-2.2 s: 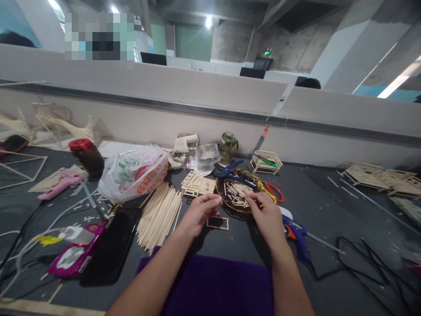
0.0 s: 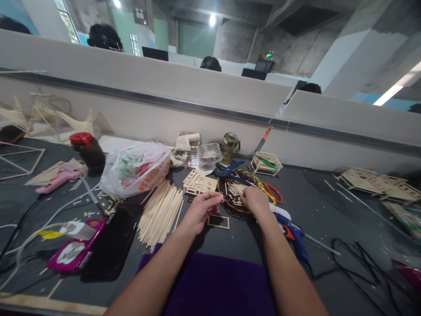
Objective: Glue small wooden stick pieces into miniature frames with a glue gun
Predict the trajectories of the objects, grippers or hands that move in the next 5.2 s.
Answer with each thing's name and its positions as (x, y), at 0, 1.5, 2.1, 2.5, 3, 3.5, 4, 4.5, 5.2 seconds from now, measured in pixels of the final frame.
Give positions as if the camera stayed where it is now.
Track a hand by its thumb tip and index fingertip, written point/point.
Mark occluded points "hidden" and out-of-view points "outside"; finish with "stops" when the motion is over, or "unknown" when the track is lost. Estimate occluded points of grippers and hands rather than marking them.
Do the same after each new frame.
short wooden stick piece: hidden hidden hidden (229, 193) (226, 197) (226, 198) (226, 197) (227, 198) (243, 196)
right hand: (245, 196)/(245, 198) (246, 194)/(240, 195) (240, 197)/(238, 200) (232, 194)/(231, 196) (228, 198)/(225, 200) (228, 198)/(225, 201) (230, 198)/(227, 199) (229, 198)/(226, 201) (246, 194)/(239, 201)

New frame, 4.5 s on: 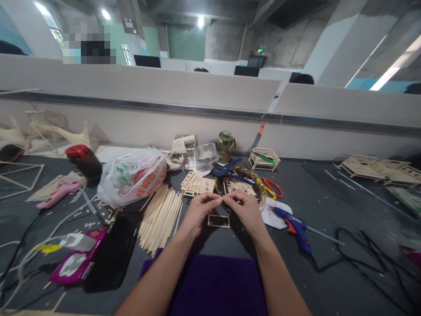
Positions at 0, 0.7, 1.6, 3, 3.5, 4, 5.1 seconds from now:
blue hot glue gun: (295, 226) (295, 226) (296, 223) (303, 217) (254, 211) stops
short wooden stick piece: (224, 197) (239, 194) hidden hidden hidden hidden hidden
white paper scrap: (274, 214) (274, 214) (274, 214) (276, 221) (291, 230) stops
left hand: (222, 201)/(220, 199) (218, 197)/(216, 192) (220, 198)/(220, 192) (216, 195)/(217, 191) (216, 196)/(217, 193) stops
right hand: (225, 197)/(224, 201) (242, 192)/(237, 199) (301, 229)/(303, 240) (293, 227)/(295, 219) (248, 224)/(247, 220) stops

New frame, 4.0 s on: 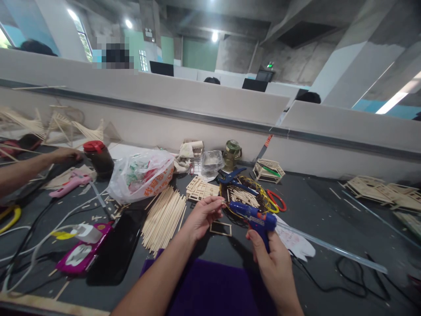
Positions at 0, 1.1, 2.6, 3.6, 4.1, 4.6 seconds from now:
blue hot glue gun: (258, 219) (258, 221) (280, 226) (295, 237) stops
white paper scrap: (296, 243) (296, 243) (302, 241) (287, 236) stops
right hand: (252, 233)/(249, 231) (252, 234)/(250, 231) (273, 237)/(272, 230) (256, 207)/(259, 211) (239, 200)/(239, 204) (232, 203)/(230, 203)

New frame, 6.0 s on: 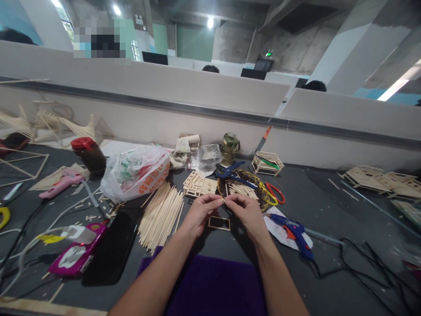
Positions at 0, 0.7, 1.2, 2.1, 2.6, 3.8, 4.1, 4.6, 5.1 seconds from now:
small wooden stick assembly: (223, 200) (224, 199) (222, 199) (224, 195) (224, 197) (226, 196) (226, 197) (225, 196) (204, 185)
left hand: (223, 201)/(221, 200) (224, 201)/(221, 200) (223, 200)/(221, 197) (225, 201)/(225, 193) (224, 200)/(224, 196) (226, 201)/(224, 196) (225, 202)/(226, 198) (223, 200)/(224, 196) (207, 189)/(205, 186)
right hand: (226, 200)/(225, 202) (226, 201)/(225, 203) (225, 204)/(222, 196) (228, 199)/(224, 199) (230, 197)/(224, 198) (230, 198)/(225, 197) (228, 198)/(224, 200) (229, 197)/(225, 200) (235, 196)/(235, 202)

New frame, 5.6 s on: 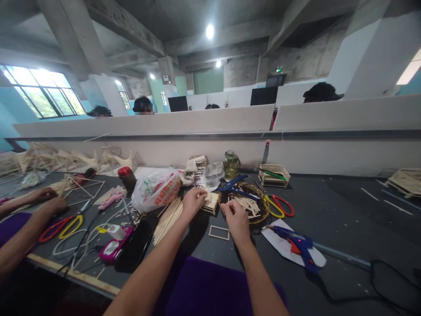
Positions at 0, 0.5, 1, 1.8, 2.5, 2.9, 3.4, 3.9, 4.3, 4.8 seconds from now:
red and yellow handled scissors: (274, 204) (274, 204) (274, 204) (274, 204) (274, 204) (274, 204) (274, 204) (274, 204) (272, 206) (296, 204)
small wooden stick assembly: (206, 194) hidden hidden hidden (216, 205) (215, 209) (215, 211) (186, 209) (184, 203) (190, 194)
left hand: (205, 195)/(207, 194) (207, 194)/(209, 192) (207, 193)/(211, 191) (209, 200)/(212, 200) (216, 207)/(217, 204) (216, 213)/(216, 211) (217, 216)/(217, 214) (184, 210)/(185, 205) (181, 202)/(182, 199) (187, 196)/(187, 194)
right hand: (223, 204)/(225, 212) (226, 204)/(225, 208) (225, 205)/(224, 208) (224, 206)/(223, 209) (220, 205)/(218, 205) (220, 209)/(217, 214) (219, 209)/(218, 216) (254, 197)/(252, 190) (273, 202)/(273, 203) (297, 202)/(294, 199)

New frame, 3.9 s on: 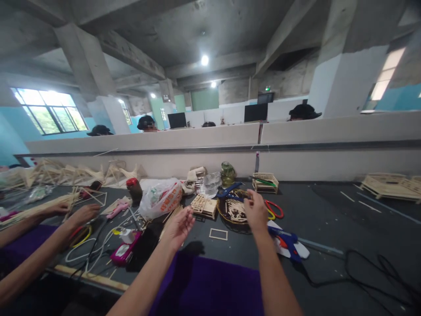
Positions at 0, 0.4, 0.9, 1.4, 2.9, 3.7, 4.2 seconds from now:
red and yellow handled scissors: (270, 209) (265, 209) (283, 205) (266, 229) (232, 241) (224, 241) (239, 242)
small wooden stick assembly: (191, 210) (189, 205) (194, 197) (197, 204) (201, 215) stops
left hand: (189, 210)/(189, 207) (186, 204)/(187, 202) (191, 200)/(191, 198) (197, 205)/(197, 202) (200, 218)/(201, 213) stops
right hand: (247, 198)/(246, 193) (266, 205)/(266, 206) (284, 203)/(282, 201) (255, 250)/(254, 244) (223, 239)/(224, 225) (223, 245)/(222, 231) (228, 240)/(235, 227)

